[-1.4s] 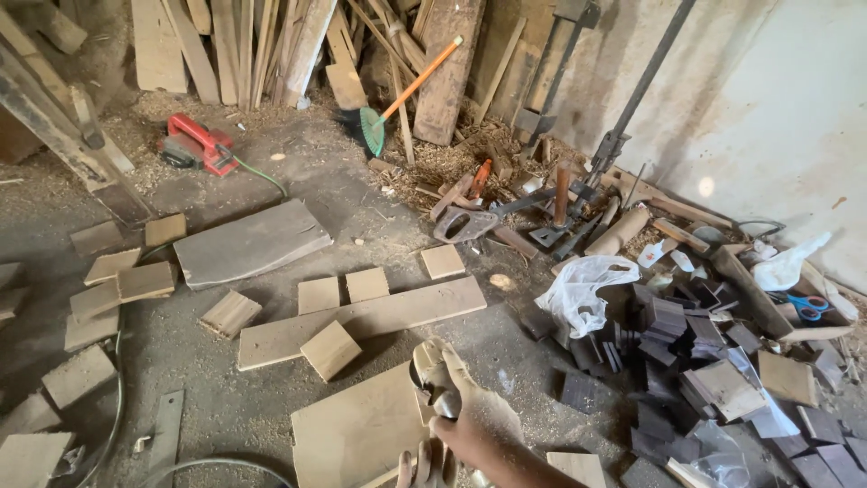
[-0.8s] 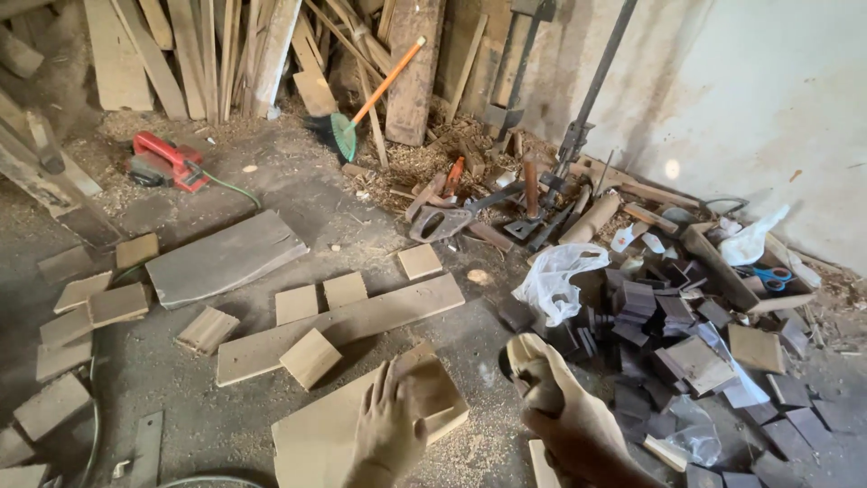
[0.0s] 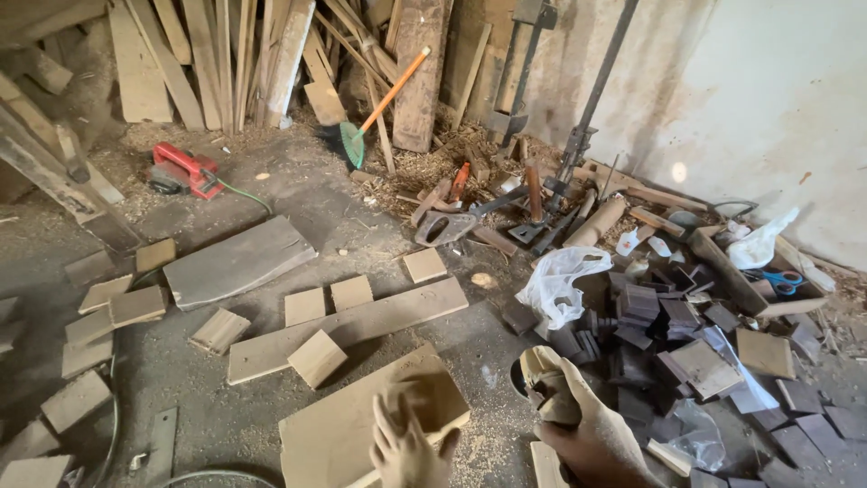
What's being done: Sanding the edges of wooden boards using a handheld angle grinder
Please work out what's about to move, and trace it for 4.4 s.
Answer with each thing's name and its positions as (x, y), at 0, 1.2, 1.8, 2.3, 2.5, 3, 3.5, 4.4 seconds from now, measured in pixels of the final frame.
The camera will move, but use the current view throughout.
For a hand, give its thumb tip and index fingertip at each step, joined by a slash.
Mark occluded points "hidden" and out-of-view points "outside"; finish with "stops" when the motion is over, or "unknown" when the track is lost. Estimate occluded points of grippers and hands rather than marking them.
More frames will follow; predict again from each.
handheld angle grinder: (546, 384) (423, 391) (442, 381) (415, 395) (408, 401) (490, 355) (606, 389) (554, 379)
small square wooden board: (431, 401) (421, 405) (425, 403) (412, 411) (412, 410) (427, 396) (442, 371) (452, 279)
left hand: (459, 431)/(397, 396) (430, 451)/(431, 430) (432, 451)/(430, 431) (438, 450)/(424, 438) (443, 450)/(427, 434) (443, 453)/(420, 425) (446, 410)/(415, 348) (489, 331)/(406, 272)
right hand: (547, 435)/(557, 359) (432, 435)/(443, 361) (448, 424)/(460, 350) (428, 443)/(427, 365) (423, 440)/(417, 365) (488, 400)/(494, 328) (608, 427)/(609, 386) (548, 433)/(580, 361)

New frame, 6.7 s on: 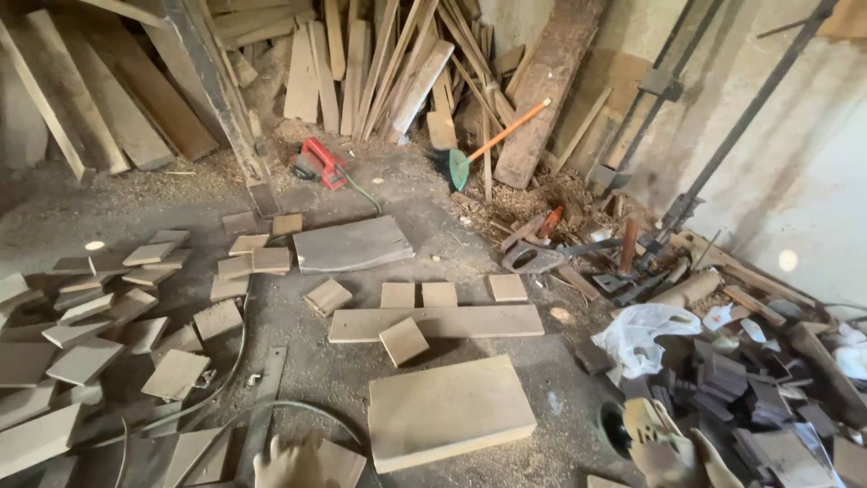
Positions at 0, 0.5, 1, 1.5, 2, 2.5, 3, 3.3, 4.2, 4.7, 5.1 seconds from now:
handheld angle grinder: hidden hidden (620, 422) (511, 374) (499, 375) (495, 380) (501, 391) (505, 373) (535, 368) (486, 388) (521, 369)
small square wooden board: (336, 466) (346, 427) (476, 404) (488, 407) (491, 410) (485, 410) (481, 412) (490, 408) (497, 405) (478, 415) (494, 402)

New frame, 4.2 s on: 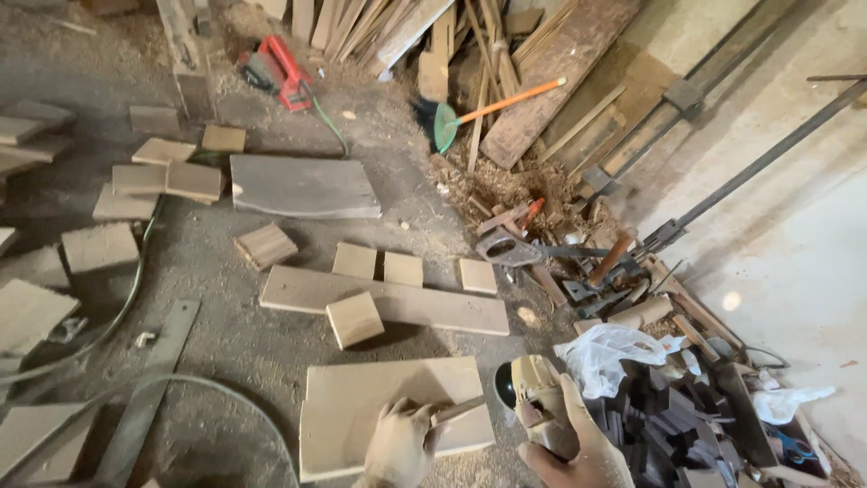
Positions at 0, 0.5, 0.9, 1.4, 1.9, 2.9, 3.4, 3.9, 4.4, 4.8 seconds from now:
handheld angle grinder: (538, 399) (476, 414) (525, 399) (573, 429) (570, 418) (483, 405) (543, 397) (557, 409) (543, 410) (505, 410)
small square wooden board: (457, 411) (435, 420) (455, 407) (452, 403) (464, 406) (445, 421) (462, 409) (465, 404) (471, 418) (453, 415)
left hand: (438, 427)/(447, 409) (437, 426)/(443, 418) (433, 422)/(443, 406) (442, 422)/(438, 419) (455, 418)/(464, 398) (447, 417)/(451, 413) (448, 423)/(456, 403) (450, 418)/(457, 399) (461, 424)/(465, 417) (457, 420)/(460, 417)
right hand: (531, 456)/(563, 382) (479, 464)/(488, 401) (515, 456)/(553, 374) outside/(602, 424) (551, 481)/(597, 404) (487, 478)/(503, 390) (530, 449)/(568, 377) (540, 477)/(587, 397) (529, 468)/(561, 385) (502, 474)/(532, 394)

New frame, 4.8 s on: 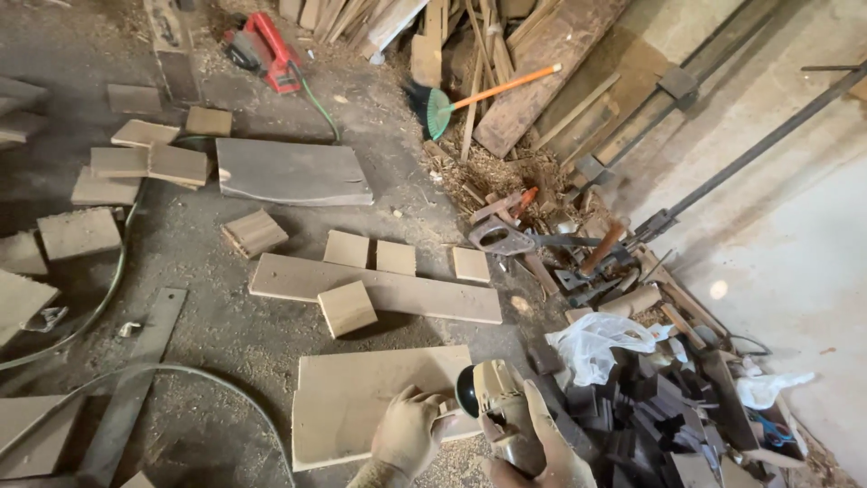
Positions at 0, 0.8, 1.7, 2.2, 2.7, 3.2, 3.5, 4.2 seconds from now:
handheld angle grinder: (500, 404) (485, 406) (530, 397) (491, 407) (535, 397) (489, 409) (524, 401) (488, 412)
right hand: (497, 468)/(526, 388) (482, 470)/(507, 393) (522, 456)/(552, 376) (490, 470)/(518, 392) (527, 455)/(557, 376) (486, 469)/(506, 393) (520, 459)/(546, 380) (485, 478)/(512, 392)

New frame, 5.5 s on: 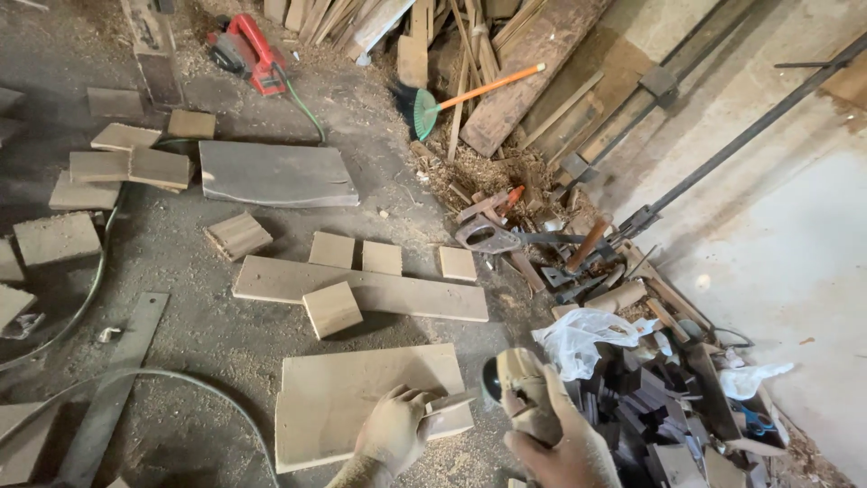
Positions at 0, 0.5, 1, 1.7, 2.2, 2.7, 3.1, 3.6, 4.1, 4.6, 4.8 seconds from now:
handheld angle grinder: (524, 390) (587, 439) (588, 449) (587, 468) (580, 476) (538, 431) (505, 396) (499, 400) (456, 410) (498, 392) (516, 382)
small square wooden board: (448, 404) (457, 385) (470, 364) (484, 343) (470, 343) (444, 406) (438, 407) (435, 405) (423, 420) (440, 407) (441, 405)
left hand: (435, 414)/(438, 405) (451, 399)/(453, 372) (469, 381)/(467, 365) (482, 368)/(475, 347) (474, 376)/(468, 346) (436, 417)/(440, 405) (432, 417)/(434, 408) (429, 418)/(431, 410) (427, 418)/(425, 418) (431, 417)/(435, 405) (426, 419)/(435, 407)
right hand: (511, 445)/(550, 363) (623, 444)/(599, 437) outside/(627, 444) outside/(623, 465) outside/(617, 470) outside/(569, 421) (492, 454)/(530, 383) (484, 461)/(524, 377) (455, 477)/(485, 389) (494, 452)/(522, 369) (506, 439)/(539, 361)

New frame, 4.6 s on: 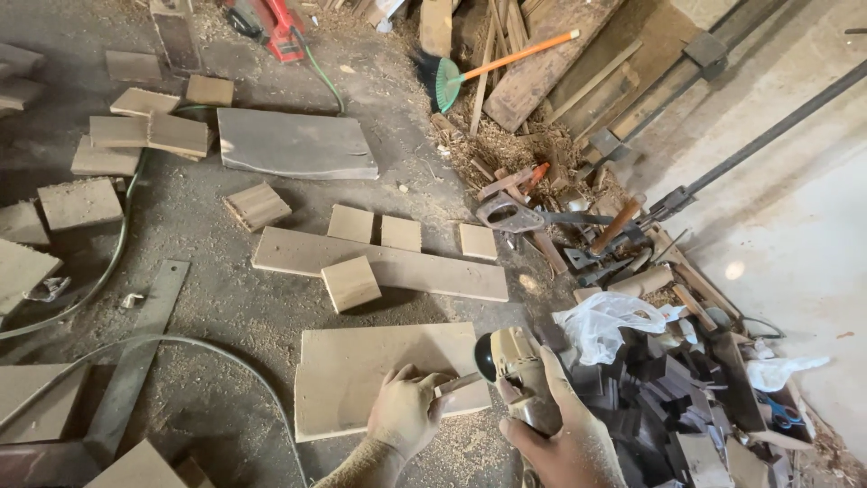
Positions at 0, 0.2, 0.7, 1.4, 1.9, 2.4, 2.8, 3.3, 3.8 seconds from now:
handheld angle grinder: (519, 373) (538, 364) (590, 424) (599, 461) (586, 455) (578, 451) (529, 400) (473, 391) (499, 383)
small square wooden board: (457, 385) (457, 383) (448, 359) (475, 361) (460, 384) (459, 381) (448, 387) (434, 399) (445, 390)
left hand: (447, 394)/(452, 383) (442, 396)/(451, 385) (458, 385)/(452, 366) (484, 386)/(478, 361) (468, 378)/(443, 338) (458, 398)/(474, 369) (446, 395)/(450, 389) (442, 398)/(439, 392) (442, 398)/(446, 390)
right hand: (512, 433)/(544, 351) (526, 420)/(562, 344) outside/(624, 419) outside/(633, 451) unknown

